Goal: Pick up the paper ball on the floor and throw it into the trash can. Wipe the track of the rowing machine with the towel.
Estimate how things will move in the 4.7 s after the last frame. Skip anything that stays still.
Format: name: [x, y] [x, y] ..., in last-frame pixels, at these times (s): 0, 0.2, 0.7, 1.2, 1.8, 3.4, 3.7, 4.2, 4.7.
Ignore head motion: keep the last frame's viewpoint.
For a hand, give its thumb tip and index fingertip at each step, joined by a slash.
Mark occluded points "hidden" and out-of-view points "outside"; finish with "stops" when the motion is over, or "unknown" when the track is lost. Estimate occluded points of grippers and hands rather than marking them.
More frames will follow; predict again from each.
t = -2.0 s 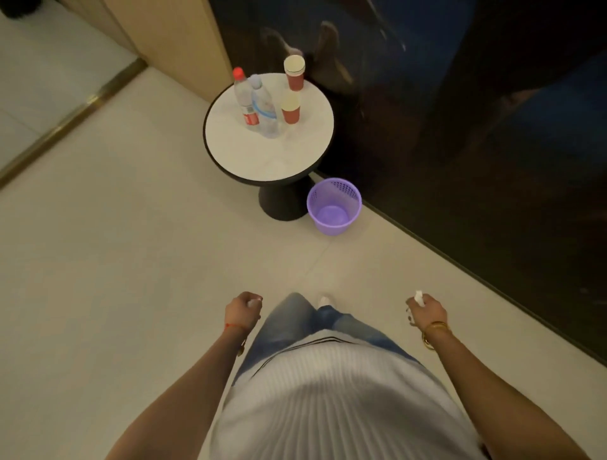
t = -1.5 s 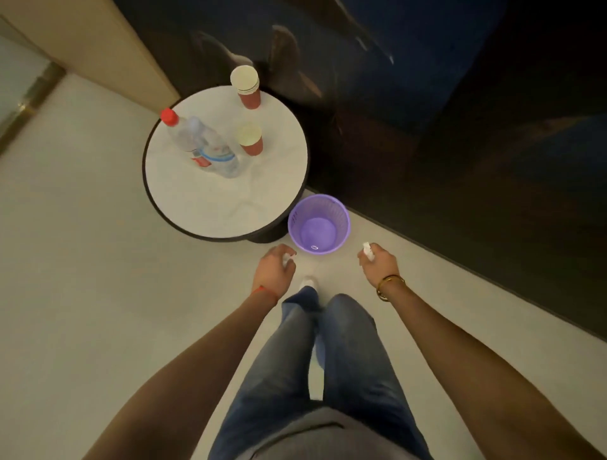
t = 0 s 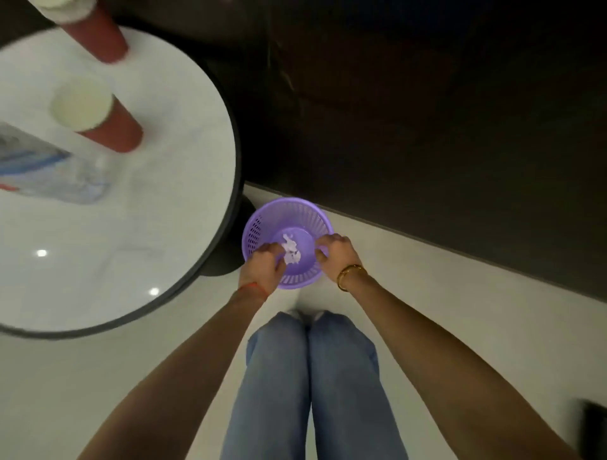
left hand: [283, 261]/[283, 253] [262, 308]/[267, 300] outside/[159, 452] [171, 413]/[177, 411] outside outside unknown
right hand: [317, 252]/[317, 244] [379, 298]/[372, 286] outside outside outside unknown

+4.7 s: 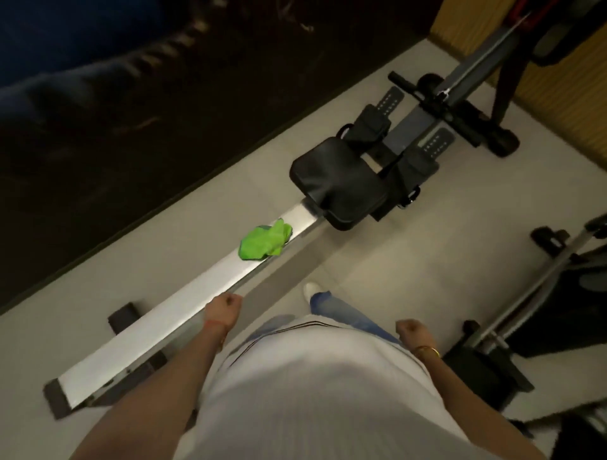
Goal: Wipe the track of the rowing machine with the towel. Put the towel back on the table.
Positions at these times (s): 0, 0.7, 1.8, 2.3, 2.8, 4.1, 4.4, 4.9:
green towel: [265, 241] [265, 241] [297, 219] [330, 232] [298, 247] outside outside outside
left hand: [236, 297]/[239, 308] [224, 266]/[218, 263] [220, 304]/[224, 300] [224, 347]/[231, 344] [271, 412]/[276, 404] outside outside outside
right hand: [400, 329]/[396, 339] [270, 224]/[264, 209] [293, 216]/[300, 210] [326, 228]/[337, 225] [289, 246]/[299, 237] outside outside outside

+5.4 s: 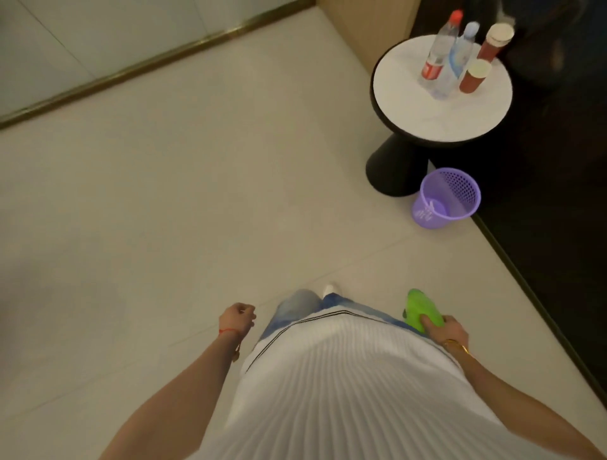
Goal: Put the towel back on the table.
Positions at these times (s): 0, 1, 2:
green towel: [421, 311] [424, 81] [419, 93]
left hand: [251, 310]/[254, 313] [329, 52]/[330, 57] [391, 76]/[391, 74]
right hand: [417, 309]/[432, 322] [421, 85]/[439, 85] [423, 96]/[436, 102]

